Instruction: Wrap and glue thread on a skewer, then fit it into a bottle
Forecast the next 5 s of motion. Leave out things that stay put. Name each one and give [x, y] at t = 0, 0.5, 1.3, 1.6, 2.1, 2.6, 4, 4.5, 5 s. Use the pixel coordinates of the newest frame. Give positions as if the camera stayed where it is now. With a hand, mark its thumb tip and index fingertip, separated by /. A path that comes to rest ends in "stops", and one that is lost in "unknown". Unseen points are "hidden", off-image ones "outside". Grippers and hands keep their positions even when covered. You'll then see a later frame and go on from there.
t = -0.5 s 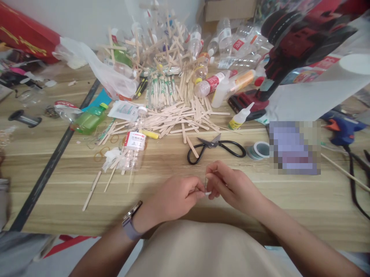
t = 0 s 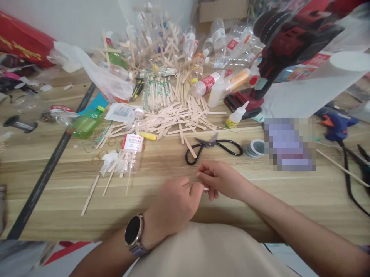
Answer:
small white plastic ring: [206, 189] [203, 188] [198, 177] [196, 174] [196, 173] [201, 182] stops
short piece of thin wire: hidden hidden [201, 180] [199, 178] [195, 179] [192, 179] [195, 183] [190, 176] [191, 175]
left hand: [196, 189]/[196, 193] [198, 189]/[198, 196] [199, 179]/[191, 185] [197, 176]/[188, 183] [198, 175]/[193, 181] [197, 181]/[198, 187] [196, 184]/[196, 190] [191, 181]/[191, 186] [188, 183]/[192, 185]
right hand: [197, 175]/[200, 179] [191, 177]/[195, 180] [203, 180]/[200, 177] [208, 181]/[204, 183] [205, 169]/[200, 167] [206, 174]/[196, 177] [205, 179]/[201, 185] [194, 169]/[196, 177] [192, 177]/[194, 180]

